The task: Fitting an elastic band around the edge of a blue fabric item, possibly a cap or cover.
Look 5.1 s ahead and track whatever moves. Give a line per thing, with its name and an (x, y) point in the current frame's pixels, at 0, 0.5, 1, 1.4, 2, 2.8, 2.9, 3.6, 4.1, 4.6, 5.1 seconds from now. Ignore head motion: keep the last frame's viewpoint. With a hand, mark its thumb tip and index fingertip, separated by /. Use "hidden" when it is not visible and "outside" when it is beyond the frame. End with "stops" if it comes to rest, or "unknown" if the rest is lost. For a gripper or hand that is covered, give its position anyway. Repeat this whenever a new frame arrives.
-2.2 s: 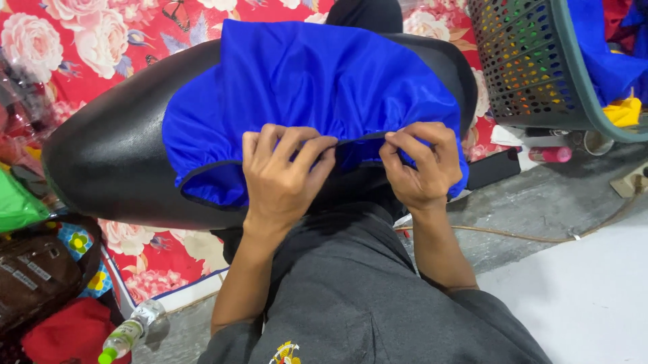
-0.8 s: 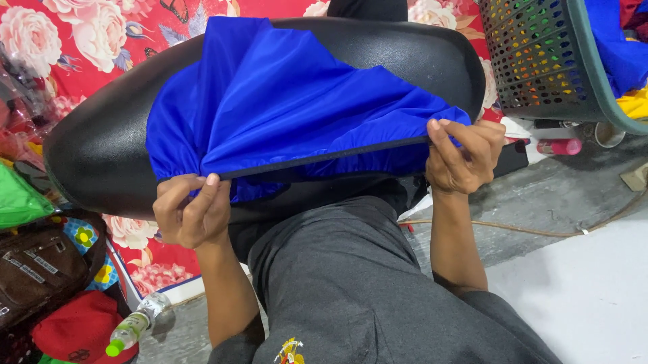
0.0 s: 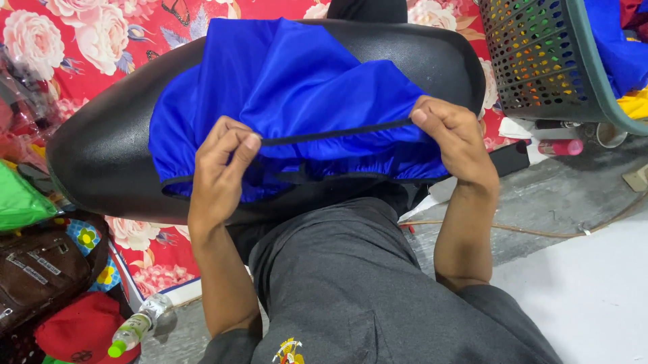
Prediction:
blue fabric cover with black elastic edge: (299, 109) (296, 109) (287, 108) (290, 105) (289, 106) (284, 115) (284, 115) (277, 111) stops
left hand: (254, 134)/(260, 150) (235, 126)/(242, 150) (255, 148)/(266, 148) (271, 179)/(266, 145) (286, 138)/(292, 147) (197, 163)/(212, 175) (191, 164)/(206, 176) (292, 182)/(301, 171) (239, 132)/(247, 152) (265, 149)/(265, 155) (231, 154)/(244, 172)
right hand: (418, 109)/(422, 138) (426, 101)/(429, 129) (381, 128)/(380, 130) (390, 119)/(383, 126) (391, 125)/(388, 136) (431, 117)/(429, 121) (436, 114)/(434, 117) (391, 121)/(390, 118) (412, 108)/(410, 139) (395, 139)/(392, 137) (403, 128)/(409, 139)

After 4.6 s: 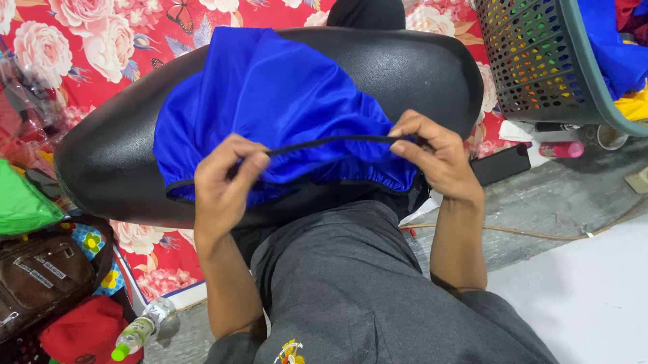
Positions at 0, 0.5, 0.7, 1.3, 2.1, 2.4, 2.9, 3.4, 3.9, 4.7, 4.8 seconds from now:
blue fabric cover with black elastic edge: (278, 113) (276, 116) (277, 115) (272, 114) (278, 118) (305, 129) (293, 119) (297, 117) (304, 125) stops
left hand: (265, 153)/(265, 159) (232, 158)/(244, 175) (260, 154)/(263, 168) (340, 139)/(344, 146) (204, 161)/(210, 175) (201, 172)/(197, 188) (255, 159)/(254, 157) (262, 152)/(263, 165) (234, 165)/(237, 181) (208, 171)/(220, 179) (211, 171)/(223, 179)
right hand: (393, 142)/(390, 140) (400, 131)/(406, 142) (415, 125)/(411, 147) (394, 137)/(400, 148) (450, 126)/(439, 138) (475, 109)/(473, 129) (364, 138)/(365, 133) (367, 134)/(369, 146) (413, 129)/(403, 144) (426, 127)/(415, 137) (421, 128)/(417, 139)

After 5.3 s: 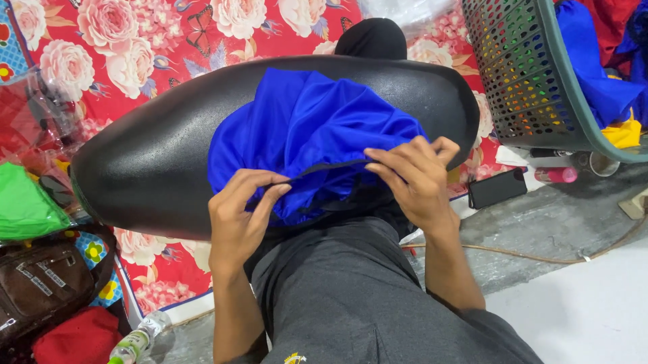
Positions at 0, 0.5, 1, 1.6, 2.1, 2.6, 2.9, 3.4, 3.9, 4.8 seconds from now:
left hand: (284, 180)/(286, 180) (244, 153)/(252, 160) (300, 185)/(300, 180) (314, 193)/(285, 191) (305, 155)/(313, 163) (293, 163)/(295, 162) (286, 157)/(292, 171) (233, 170)/(240, 181) (290, 169)/(287, 185) (273, 165)/(292, 166)
right hand: (367, 160)/(364, 149) (407, 133)/(408, 156) (375, 166)/(375, 161) (411, 151)/(396, 179) (398, 150)/(380, 171) (393, 158)/(391, 176) (390, 163)/(384, 178) (404, 161)/(402, 174) (376, 168)/(373, 176) (381, 160)/(377, 166)

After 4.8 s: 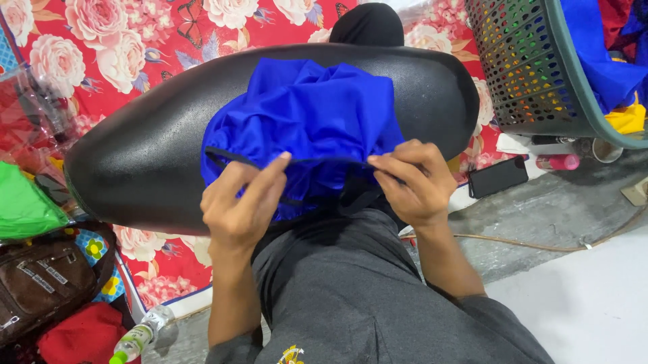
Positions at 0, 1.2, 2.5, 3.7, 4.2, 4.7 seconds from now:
blue fabric cover with black elastic edge: (301, 128) (303, 128) (300, 144) (301, 150) (308, 154) (300, 161)
left hand: (266, 160)/(286, 160) (249, 161)/(255, 178) (213, 172)/(217, 186) (153, 191)/(157, 205) (219, 187)/(217, 190) (209, 162)/(219, 181)
right hand: (377, 153)/(373, 158) (408, 138)/(405, 152) (387, 135)/(386, 141) (445, 134)/(445, 150) (402, 138)/(407, 146) (400, 125)/(395, 150)

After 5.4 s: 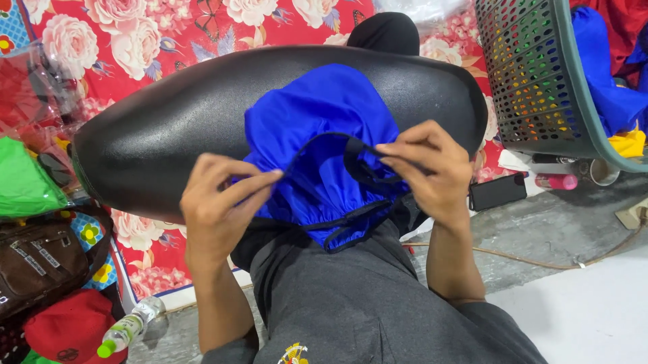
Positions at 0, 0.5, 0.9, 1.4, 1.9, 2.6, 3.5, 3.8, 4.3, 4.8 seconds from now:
blue fabric cover with black elastic edge: (324, 152) (290, 151) (303, 148) (309, 146) (308, 148) (297, 149) (297, 152) (297, 150) (289, 148) (286, 140)
left hand: (272, 171)/(278, 174) (138, 170)/(127, 154) (315, 181)/(292, 157) (296, 166)/(307, 175) (225, 161)/(231, 167) (275, 169)/(274, 172) (285, 167)/(288, 165) (242, 157)/(250, 173) (339, 206)/(306, 178) (311, 143)/(312, 157)
right hand: (382, 150)/(381, 145) (431, 123)/(427, 130) (432, 131)/(437, 136) (443, 126)/(442, 134) (449, 131)/(442, 141) (402, 168)/(397, 169) (390, 154)/(397, 140) (416, 136)/(416, 148) (402, 151)/(419, 161) (383, 158)/(387, 164)

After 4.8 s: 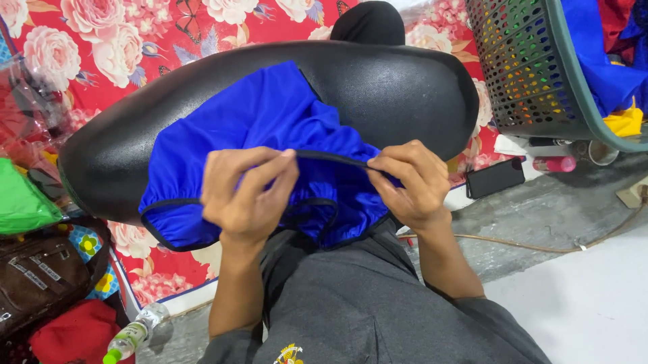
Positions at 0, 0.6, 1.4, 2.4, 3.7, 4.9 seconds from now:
blue fabric cover with black elastic edge: (263, 144) (270, 157) (258, 156) (261, 156) (260, 148) (284, 154)
left hand: (289, 145)/(290, 159) (232, 183)/(242, 199) (268, 176)/(269, 174) (266, 167)/(272, 176) (330, 172)/(342, 174) (218, 170)/(227, 189)
right hand: (366, 155)/(369, 161) (420, 128)/(414, 140) (363, 159)/(360, 152) (364, 147)/(371, 135) (365, 155)/(383, 177) (458, 124)/(451, 135)

